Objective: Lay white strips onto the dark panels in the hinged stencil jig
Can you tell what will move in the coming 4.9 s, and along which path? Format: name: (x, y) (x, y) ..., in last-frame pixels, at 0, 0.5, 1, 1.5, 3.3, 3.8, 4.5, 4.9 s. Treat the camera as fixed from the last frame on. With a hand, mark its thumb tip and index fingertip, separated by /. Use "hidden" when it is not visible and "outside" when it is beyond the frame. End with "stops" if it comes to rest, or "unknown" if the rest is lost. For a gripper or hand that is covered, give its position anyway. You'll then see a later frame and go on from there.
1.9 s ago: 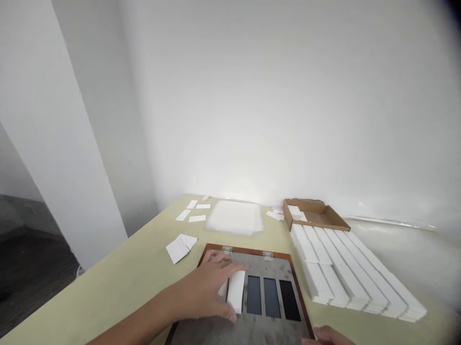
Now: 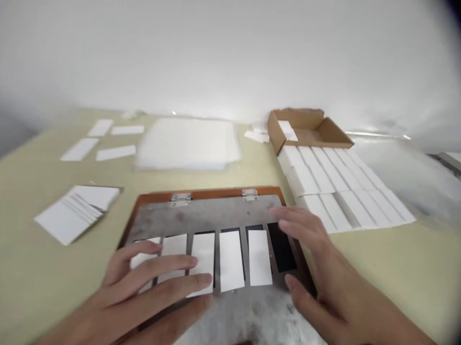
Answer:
white strip: hidden (202, 261) (202, 261) (200, 261) (196, 265) (196, 264) (194, 271) (197, 267)
white strip: (259, 257) (259, 257) (259, 254) (257, 252) (251, 249) (251, 248) (253, 256) (254, 255)
right hand: (299, 269)/(279, 228) (277, 265)/(284, 208) (272, 269)/(260, 227) (271, 269)/(257, 230) (267, 270)/(253, 250) (269, 268)/(252, 250) (269, 270)/(254, 266) (263, 289)/(264, 290)

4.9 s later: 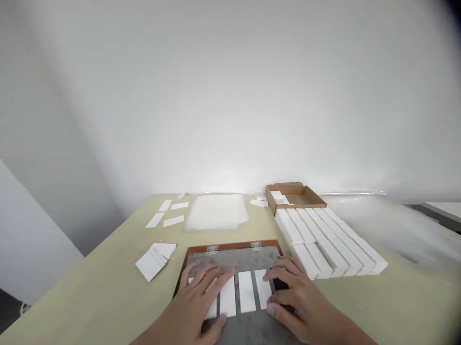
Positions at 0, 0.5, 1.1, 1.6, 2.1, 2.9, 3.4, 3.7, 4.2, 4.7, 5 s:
white strip: (191, 293) (191, 293) (191, 293) (191, 293) (191, 293) (190, 299) (190, 300) stops
left hand: (214, 311)/(233, 272) (217, 310)/(234, 275) (209, 311)/(231, 290) (193, 318)/(220, 280) (196, 318)/(220, 286) (189, 313)/(207, 274) (177, 331)/(198, 294) (174, 332)/(197, 292) (177, 319)/(193, 291) (186, 322)/(191, 288) (182, 319)/(190, 295)
right hand: (270, 308)/(272, 315) (268, 309)/(268, 311) (269, 305)/(266, 303) stops

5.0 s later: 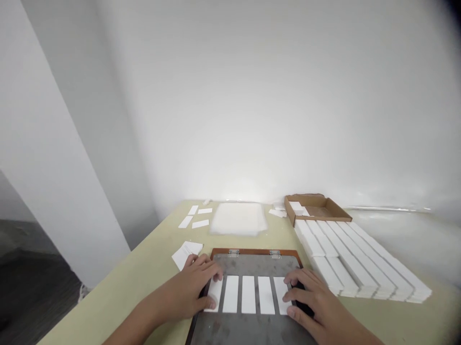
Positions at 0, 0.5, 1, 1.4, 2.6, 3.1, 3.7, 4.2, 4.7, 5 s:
hinged metal stencil plate: (257, 304) (257, 304) (257, 304) (257, 304) hidden (253, 221) (250, 214) stops
left hand: (209, 306)/(216, 287) (206, 293)/(217, 281) (204, 298)/(215, 287) (205, 299)/(211, 291) unknown

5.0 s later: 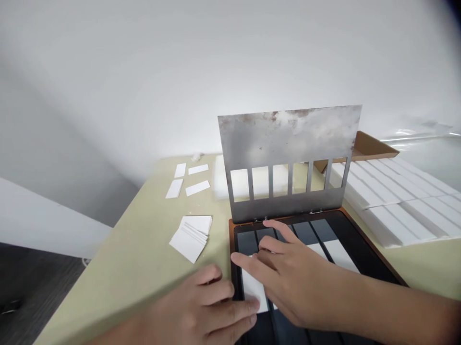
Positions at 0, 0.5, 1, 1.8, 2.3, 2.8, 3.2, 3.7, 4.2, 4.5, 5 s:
left hand: (243, 338)/(255, 321) outside/(253, 306) (244, 340)/(257, 321) (250, 341)/(258, 297) (243, 333)/(251, 288) outside/(258, 316) outside/(258, 324) outside/(260, 337) outside/(256, 294) outside/(257, 295) outside/(256, 295)
right hand: (268, 286)/(235, 257) (252, 320)/(233, 258) (253, 274)/(240, 262) (263, 298)/(244, 272) (249, 295)/(243, 268) (253, 282)/(244, 268) (253, 282)/(242, 267) (276, 275)/(244, 264) (259, 276)/(241, 262) (247, 273)/(248, 239) (253, 266)/(241, 256)

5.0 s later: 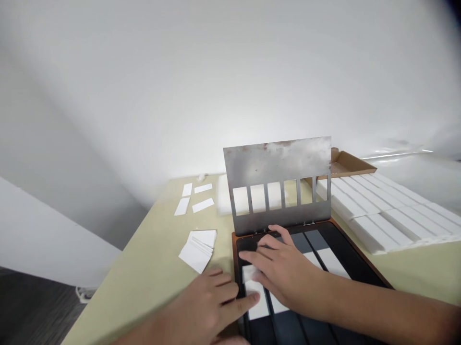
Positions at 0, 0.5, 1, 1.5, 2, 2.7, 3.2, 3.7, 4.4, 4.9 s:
white strip: (278, 301) (278, 301) (278, 301) (278, 301) (278, 301) (278, 301) (276, 287) (278, 286) stops
left hand: outside/(259, 299) (251, 339)/(253, 297) (247, 324)/(248, 272) (243, 321)/(251, 273) (244, 324)/(251, 273) (244, 318)/(254, 269) (243, 311)/(258, 304) (250, 337)/(269, 285) (245, 318)/(253, 299) outside
right hand: (256, 273)/(245, 264) (263, 284)/(260, 283) (261, 288)/(259, 286) (261, 291)/(261, 288) (261, 289)/(261, 288) (266, 295)/(276, 293) (283, 298)/(278, 290) (284, 289)/(278, 287) (285, 305)/(282, 286) (287, 307)/(276, 276)

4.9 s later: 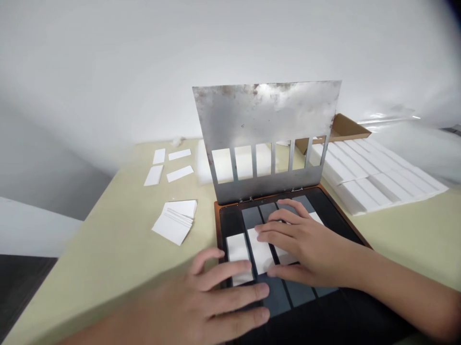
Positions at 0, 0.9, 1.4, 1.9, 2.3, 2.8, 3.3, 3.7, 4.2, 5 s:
left hand: outside/(261, 313) outside/(266, 318) (229, 343)/(266, 320) (227, 339)/(265, 319) (228, 338)/(265, 320) (226, 339)/(265, 317) (227, 337)/(265, 318) (227, 336)/(265, 319) (227, 328)/(266, 317) (228, 335)/(264, 313)
right hand: (269, 271)/(259, 244) (269, 271)/(261, 247) (268, 271)/(262, 247) (269, 272)/(261, 248) (270, 273)/(262, 248) (269, 273)/(261, 247) (269, 272)/(261, 247) (268, 272)/(260, 247) (271, 290)/(260, 247) (269, 261)/(258, 244)

